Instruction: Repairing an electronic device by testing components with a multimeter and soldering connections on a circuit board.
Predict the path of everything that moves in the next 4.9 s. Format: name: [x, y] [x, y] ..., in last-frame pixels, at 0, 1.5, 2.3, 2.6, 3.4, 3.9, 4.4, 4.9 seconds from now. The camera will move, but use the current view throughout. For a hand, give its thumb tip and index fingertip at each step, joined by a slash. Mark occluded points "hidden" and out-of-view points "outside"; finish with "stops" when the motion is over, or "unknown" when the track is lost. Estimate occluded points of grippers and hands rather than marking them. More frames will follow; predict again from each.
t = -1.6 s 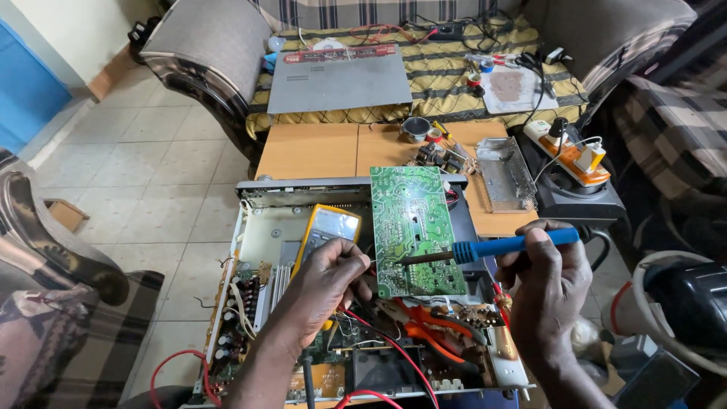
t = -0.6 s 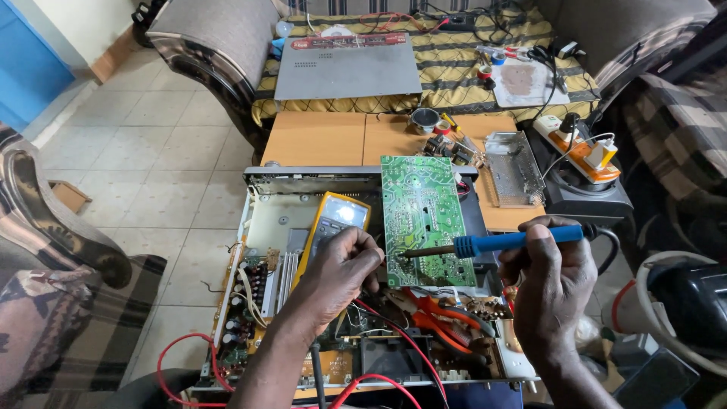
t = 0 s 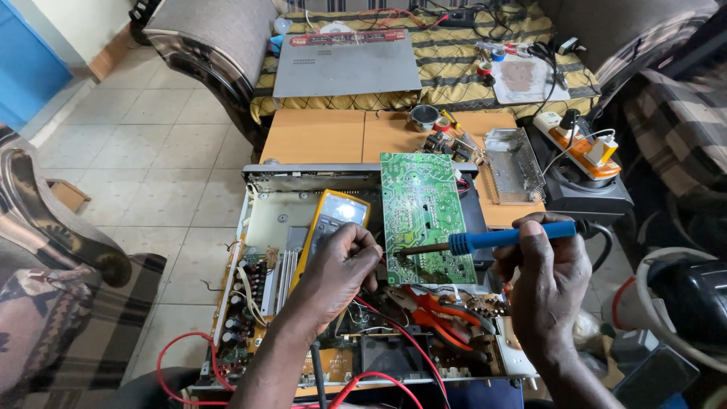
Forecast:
blue soldering iron: [486, 240] [525, 229] [536, 226] [537, 226] [537, 225] [536, 225] [536, 225] [556, 215]
thin solder wire: [384, 252] [381, 244] stops
right hand: [532, 224]/[523, 231] [577, 216]/[562, 219] [586, 216]/[577, 220] [586, 215]/[576, 218] [586, 216]/[576, 219] [586, 215]/[573, 217] [585, 216]/[570, 218] [612, 220]/[592, 224]

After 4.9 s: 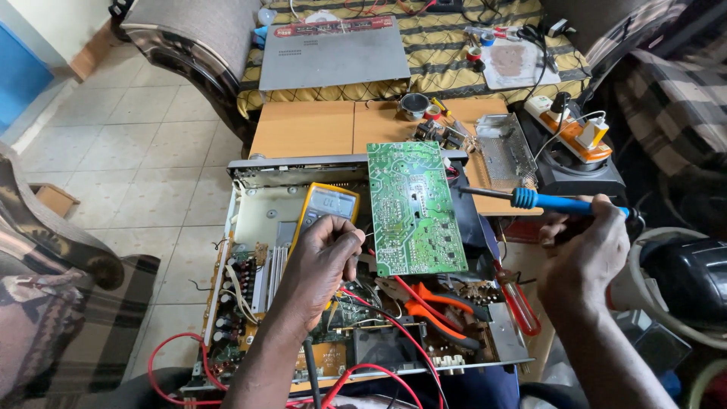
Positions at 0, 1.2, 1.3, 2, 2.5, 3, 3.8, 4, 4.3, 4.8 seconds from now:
blue soldering iron: [543, 201] [509, 163] [510, 158] [497, 158] [494, 152] [499, 167] stops
thin solder wire: [368, 233] [368, 227] [367, 226] [368, 226] [367, 224] [363, 223] [299, 227] [328, 246] [381, 305] hidden
left hand: [361, 236]/[357, 246] [360, 227]/[358, 237] [359, 226]/[356, 236] [360, 225]/[357, 237] [360, 224]/[359, 236] [354, 224]/[354, 232] [289, 237]/[301, 253] [321, 254]/[335, 263] [332, 270]/[347, 267] [326, 350]/[337, 354]
right hand: [599, 204]/[580, 209] [528, 181]/[512, 177] [525, 176]/[511, 172] [513, 178]/[494, 177] [502, 171]/[494, 168] [535, 231]/[521, 231] [437, 315]/[429, 301] [393, 351]/[391, 330] [422, 323]/[422, 328] [459, 295]/[444, 312]

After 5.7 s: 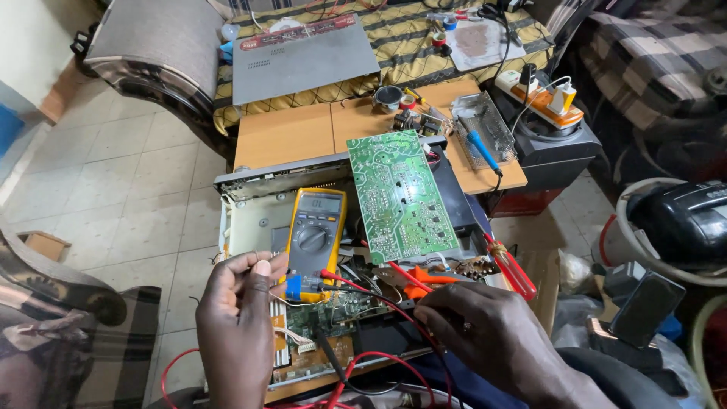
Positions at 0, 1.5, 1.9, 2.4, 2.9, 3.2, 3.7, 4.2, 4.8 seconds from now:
red multimeter probe: [337, 392] [389, 344] [358, 362] [353, 324] [340, 221] [366, 230] [381, 235] stops
black multimeter probe: [328, 350] [402, 329] [368, 343] [489, 272] [460, 219] [457, 215] [449, 197] [449, 206] [439, 209]
left hand: [262, 267]/[271, 261] [408, 382]/[398, 300] [391, 342]/[395, 277] [373, 305]/[358, 245] [353, 209]/[363, 195] [380, 226]/[368, 213] [397, 236]/[386, 216] stops
right hand: [422, 314]/[421, 308] [428, 339]/[418, 318] [426, 329]/[412, 313] [466, 267]/[462, 257] [443, 213]/[449, 209] [449, 207]/[443, 207] [444, 198]/[438, 189] [439, 207]/[435, 206] [434, 210]/[430, 208]

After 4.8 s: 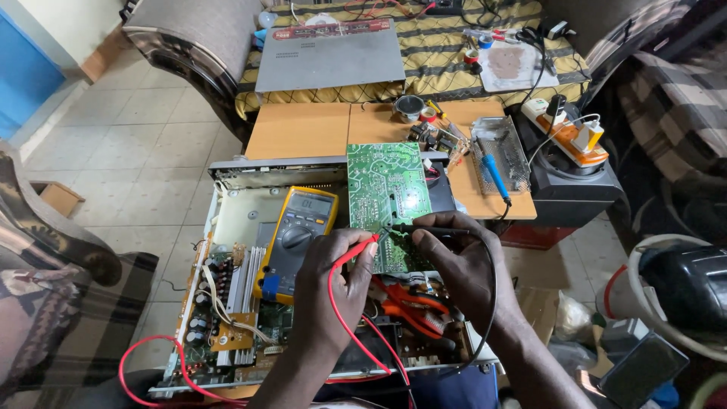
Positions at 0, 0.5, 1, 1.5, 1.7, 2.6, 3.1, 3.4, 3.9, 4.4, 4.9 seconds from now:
red multimeter probe: [359, 248] [357, 249] [358, 249] [358, 249] [359, 249] [345, 244] [341, 243] [342, 242] [342, 245] stops
left hand: [372, 251]/[369, 236] [372, 250]/[369, 238] [372, 250]/[371, 240] [372, 250]/[370, 239] [373, 251]/[370, 238] [359, 244]/[357, 235] [354, 242]/[353, 235] [357, 242]/[354, 236] [357, 245]/[354, 236] stops

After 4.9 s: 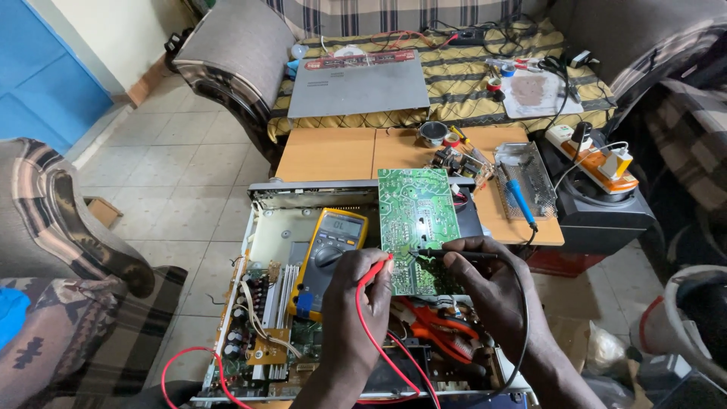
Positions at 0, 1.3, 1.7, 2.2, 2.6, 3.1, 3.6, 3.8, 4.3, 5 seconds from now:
red multimeter probe: [376, 269] [378, 267] [378, 268] [380, 262] [385, 232] [380, 241] stops
black multimeter probe: [452, 254] [458, 254] [457, 254] [474, 246] [463, 248] [457, 249] stops
left hand: [390, 269]/[387, 258] [392, 269]/[390, 258] [392, 271]/[390, 258] [394, 263]/[391, 252] [401, 234]/[398, 236] [394, 241]/[393, 237] stops
right hand: [447, 256]/[442, 253] [451, 253]/[447, 253] [450, 254]/[447, 253] [467, 245]/[461, 238] [460, 249]/[448, 244] [452, 253]/[440, 246] stops

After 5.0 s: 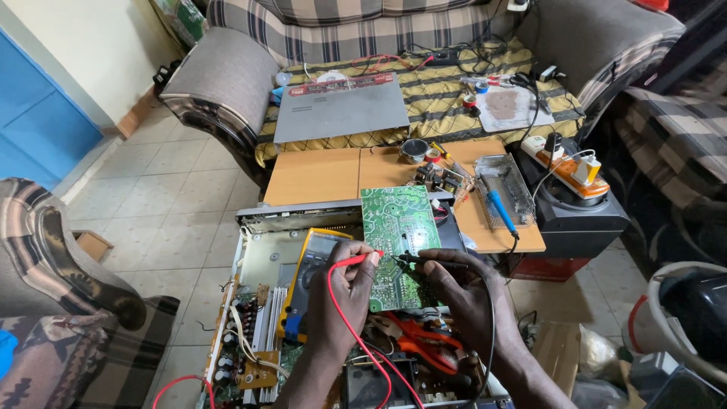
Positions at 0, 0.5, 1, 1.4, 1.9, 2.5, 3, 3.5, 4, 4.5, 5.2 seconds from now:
red multimeter probe: [361, 259] [361, 258] [360, 258] [361, 259] [362, 259] [362, 258] [363, 258] [386, 262] [394, 267] [357, 258] [357, 259]
black multimeter probe: [432, 261] [432, 261] [432, 261] [433, 261] [432, 261] [433, 262] [436, 259] [471, 252] [466, 257] [467, 249] [470, 260]
left hand: [374, 257]/[375, 255] [374, 257]/[375, 255] [374, 258]/[375, 256] [375, 257]/[376, 255] [375, 257]/[376, 256] [375, 258]/[376, 255] [376, 257]/[377, 256] [397, 271]/[395, 251] [403, 276]/[404, 259] [369, 260]/[367, 246] [383, 279]/[370, 240]
right hand: [427, 264]/[417, 257] [427, 263]/[417, 257] [427, 263]/[417, 257] [427, 265]/[418, 257] [427, 264]/[418, 258] [427, 264]/[418, 257] [432, 259]/[422, 252] [458, 251]/[454, 251] [452, 253]/[442, 253] [462, 246]/[452, 242] [456, 275]/[454, 244]

